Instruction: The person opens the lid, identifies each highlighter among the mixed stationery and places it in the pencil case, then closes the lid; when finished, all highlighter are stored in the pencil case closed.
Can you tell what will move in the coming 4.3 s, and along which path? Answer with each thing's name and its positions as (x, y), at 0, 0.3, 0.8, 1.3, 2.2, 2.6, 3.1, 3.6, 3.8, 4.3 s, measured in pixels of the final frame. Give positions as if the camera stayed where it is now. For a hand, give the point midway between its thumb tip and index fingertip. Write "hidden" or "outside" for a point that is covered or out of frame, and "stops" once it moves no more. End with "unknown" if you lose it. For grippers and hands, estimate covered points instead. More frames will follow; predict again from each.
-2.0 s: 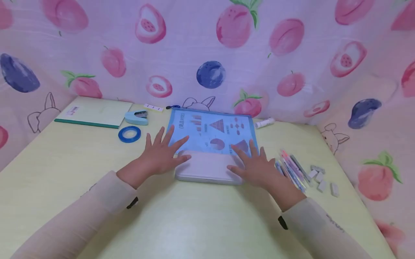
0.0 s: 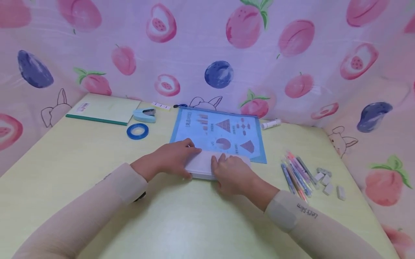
white plastic pencil case: (216, 165) (217, 165) (217, 165) (218, 166) (215, 163) (216, 158) stops
left hand: (198, 162) (198, 161) (198, 162) (197, 162) (195, 157) (193, 146) (192, 147) (191, 150) stops
right hand: (213, 168) (213, 168) (213, 167) (209, 169) (214, 161) (221, 139) (226, 134) (235, 142) (237, 146) (270, 152)

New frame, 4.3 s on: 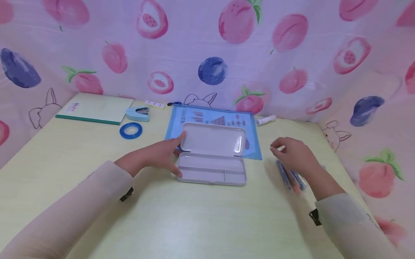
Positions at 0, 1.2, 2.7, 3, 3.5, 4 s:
orange highlighter with brownish barrel: (292, 181) (287, 174) (201, 158) stops
right hand: (265, 149) (291, 185) (211, 158) (209, 159) (207, 161) (232, 154)

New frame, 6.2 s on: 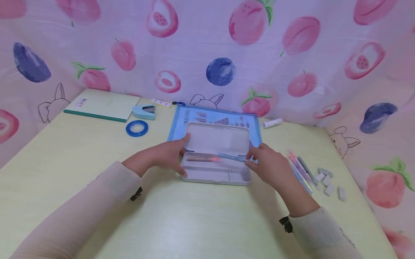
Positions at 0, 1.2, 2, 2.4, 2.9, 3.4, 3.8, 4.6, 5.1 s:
blue highlighter: (236, 158) (204, 163) stops
yellow highlighter: (292, 175) (292, 175) (292, 175) (290, 173) (287, 170) (275, 161) (248, 156) (204, 164) (203, 164)
right hand: (244, 161) (216, 162) (222, 162) (257, 162) (289, 177) (280, 167) (251, 158) (212, 163) (212, 163)

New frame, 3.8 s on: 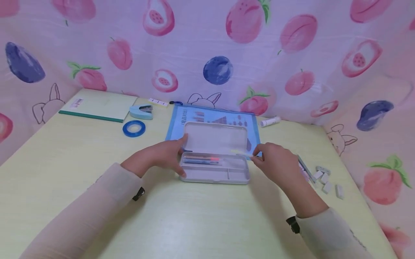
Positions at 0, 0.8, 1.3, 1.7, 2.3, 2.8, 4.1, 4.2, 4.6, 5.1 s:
yellow highlighter: (246, 155) (202, 164) stops
blue highlighter: (298, 177) (298, 177) (298, 177) (298, 177) (295, 175) (293, 173) (231, 159) (225, 161) (215, 161) (203, 162)
right hand: (249, 157) (210, 163) (210, 163) (210, 163) (245, 162) (291, 179) (237, 159) (232, 160) (221, 160) (212, 162)

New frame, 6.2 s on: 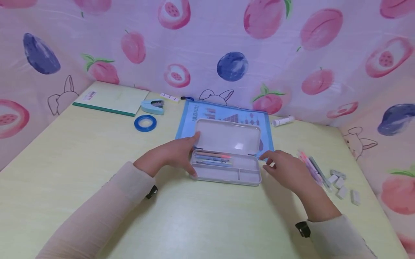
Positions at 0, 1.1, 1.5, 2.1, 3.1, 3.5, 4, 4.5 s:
yellow highlighter: hidden (306, 173) (304, 172) (260, 154) (230, 157) stops
right hand: (257, 161) (308, 181) (307, 179) (267, 159) (240, 158) (244, 158) (286, 164) (308, 177)

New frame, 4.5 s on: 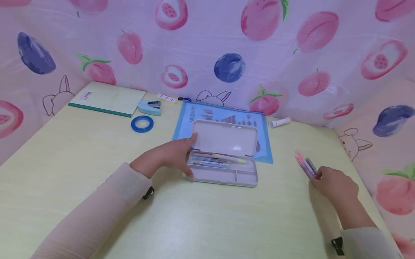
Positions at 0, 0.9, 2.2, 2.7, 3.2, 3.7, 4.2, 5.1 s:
pink highlighter: (305, 168) (261, 151) (232, 163) stops
coral highlighter with pale barrel: (307, 165) (307, 165) (307, 165) (307, 165) (305, 161) (306, 163) (297, 158) (234, 163)
right hand: (304, 178) (266, 160) (241, 164) (263, 161) (299, 167) (302, 172) (294, 165) (242, 164)

